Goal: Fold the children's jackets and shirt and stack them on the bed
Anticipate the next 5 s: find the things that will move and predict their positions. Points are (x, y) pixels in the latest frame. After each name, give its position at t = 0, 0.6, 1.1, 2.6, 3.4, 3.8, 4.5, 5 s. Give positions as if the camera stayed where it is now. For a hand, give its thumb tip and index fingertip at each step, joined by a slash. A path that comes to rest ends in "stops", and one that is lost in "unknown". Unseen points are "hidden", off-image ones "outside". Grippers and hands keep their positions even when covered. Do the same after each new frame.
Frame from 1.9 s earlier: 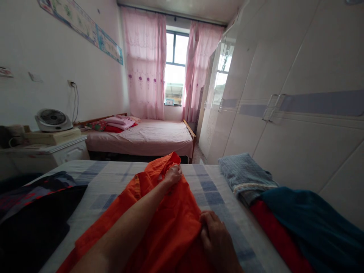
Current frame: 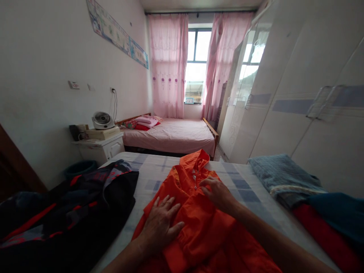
orange hooded jacket: (196, 214) (193, 205) (191, 199) (197, 218) (194, 214) (194, 212) (202, 235) (207, 259)
left hand: (183, 224)/(182, 206) (186, 228)/(183, 207) (179, 220)/(182, 208) (191, 179)/(191, 181) (180, 202)/(184, 192) (202, 251)/(204, 223) unknown
right hand: (205, 187)/(200, 188) (196, 162)/(199, 160) unknown

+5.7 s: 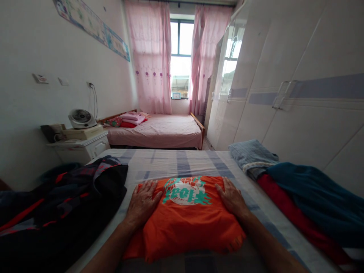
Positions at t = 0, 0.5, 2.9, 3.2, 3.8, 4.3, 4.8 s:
orange hooded jacket: (187, 212) (187, 211) hidden (255, 154) stops
left hand: (160, 193)/(157, 183) (159, 193)/(156, 183) (148, 198)/(155, 192) (149, 198)/(156, 192) (150, 198)/(157, 191) (156, 195)/(156, 186) (157, 195)/(157, 186)
right hand: (217, 185)/(221, 178) (221, 187)/(221, 197) unknown

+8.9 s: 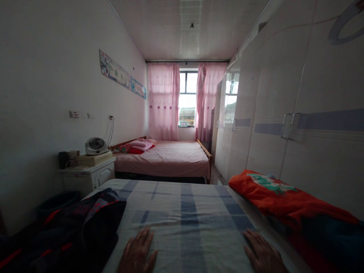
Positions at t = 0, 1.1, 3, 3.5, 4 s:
black jacket with red and gray pattern: (71, 230) outside outside outside outside
left hand: (151, 252)/(152, 235) outside/(66, 242) outside unknown

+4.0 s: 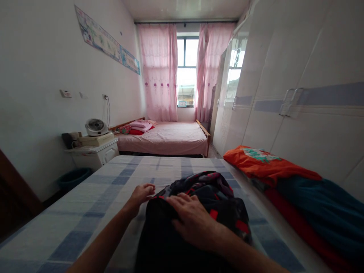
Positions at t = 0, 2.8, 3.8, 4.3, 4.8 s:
black jacket with red and gray pattern: (196, 220) (187, 223) (181, 207) (171, 218) (171, 230)
left hand: (159, 181)/(160, 184) (140, 196)/(145, 184) (147, 175)/(142, 165) (97, 171)/(86, 167) unknown
right hand: (178, 206)/(171, 186) (246, 203)/(245, 187) (204, 170)/(204, 161) (233, 231)/(229, 222) (254, 201)/(253, 199)

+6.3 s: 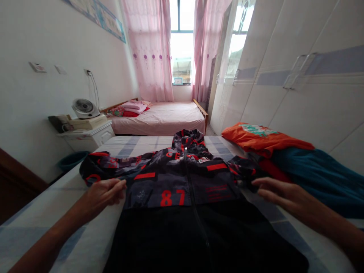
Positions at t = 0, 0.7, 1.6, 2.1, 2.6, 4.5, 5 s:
black jacket with red and gray pattern: (192, 205) (189, 202) (189, 184) (190, 185) (191, 189) stops
left hand: (128, 184)/(126, 194) (150, 150)/(150, 151) (135, 184)/(135, 177) (124, 238)/(129, 203) unknown
right hand: (258, 193)/(252, 186) (207, 148)/(207, 148) (242, 174)/(241, 172) (247, 175)/(250, 158) (283, 258)/(273, 221) unknown

